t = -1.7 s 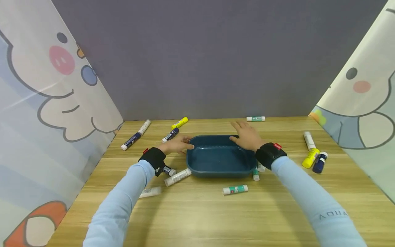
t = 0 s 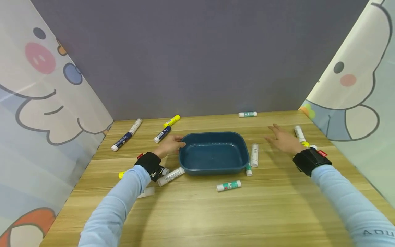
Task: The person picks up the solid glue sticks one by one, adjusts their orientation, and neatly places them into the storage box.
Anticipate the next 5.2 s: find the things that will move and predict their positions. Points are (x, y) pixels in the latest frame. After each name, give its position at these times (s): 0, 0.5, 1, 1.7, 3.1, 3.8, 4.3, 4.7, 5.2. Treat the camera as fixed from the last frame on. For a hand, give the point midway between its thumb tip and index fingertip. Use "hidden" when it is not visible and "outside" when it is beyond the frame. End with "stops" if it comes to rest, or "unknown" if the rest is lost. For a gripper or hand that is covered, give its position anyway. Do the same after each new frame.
dark blue glue stick: (310, 156) (310, 156) (310, 156) (310, 156) (310, 156) (295, 140) (263, 128) (239, 131) (230, 144)
right hand: (269, 131) (302, 137) (317, 153) (314, 162) (315, 161) (300, 144) (267, 132) (241, 132) (231, 150)

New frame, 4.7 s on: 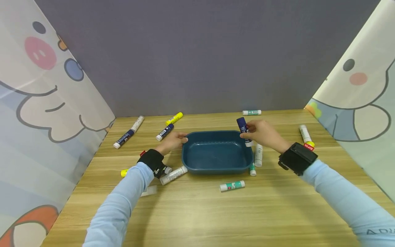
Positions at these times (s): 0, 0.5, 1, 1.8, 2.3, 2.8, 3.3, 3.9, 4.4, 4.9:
dark blue glue stick: (245, 132) (235, 145) (232, 152) (232, 153) (226, 153) (191, 157) stops
right hand: (245, 131) (235, 149) (232, 156) (230, 155) (230, 149) (241, 137) (263, 134) (268, 154) (261, 156) (260, 155)

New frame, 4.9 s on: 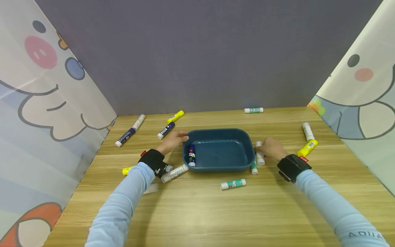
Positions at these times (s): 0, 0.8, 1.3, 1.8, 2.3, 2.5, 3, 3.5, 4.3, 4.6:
white glue stick: (260, 153) (260, 153) (263, 144) (250, 139) (236, 146) (235, 150) (233, 153) (232, 153) (220, 154) (220, 154)
right hand: (261, 153) (262, 153) (264, 144) (250, 136) (235, 142) (233, 147) (231, 152) (231, 151) (239, 139) (247, 137)

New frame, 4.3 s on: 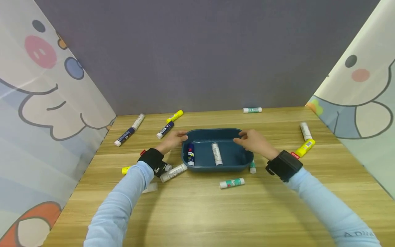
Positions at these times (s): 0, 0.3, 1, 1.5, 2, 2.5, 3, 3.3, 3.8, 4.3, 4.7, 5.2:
green and white glue stick: (252, 165) (252, 165) (252, 165) (252, 165) (252, 165) (254, 166) (255, 165) (256, 165) (258, 155) (255, 141) (239, 144) (230, 153)
right hand: (238, 139) (246, 136) (261, 144) (257, 154) (255, 160) (255, 161) (255, 161) (256, 160) (259, 152) (256, 138) (239, 142) (229, 151)

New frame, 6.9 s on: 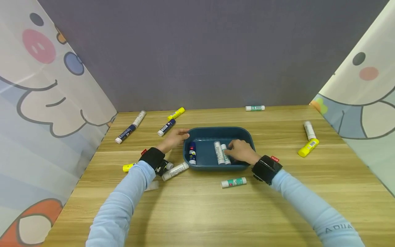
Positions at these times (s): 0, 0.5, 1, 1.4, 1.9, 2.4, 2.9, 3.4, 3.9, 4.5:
right hand: (228, 151) (230, 149) (249, 139) (269, 139) (297, 141) (313, 148) (313, 150) (311, 150) (311, 152) (307, 147)

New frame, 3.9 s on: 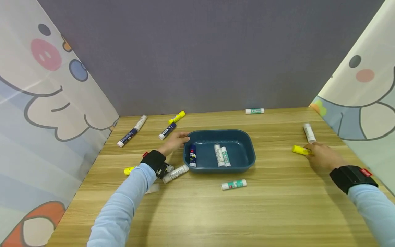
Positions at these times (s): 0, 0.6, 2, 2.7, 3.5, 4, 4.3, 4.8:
yellow glue stick: (303, 151) (301, 146) (252, 141) (236, 150) (233, 154) (228, 155) (219, 156) (212, 157)
right hand: (310, 154) (306, 149) (253, 141) (236, 157) (233, 159) (228, 161) (223, 158) (222, 158)

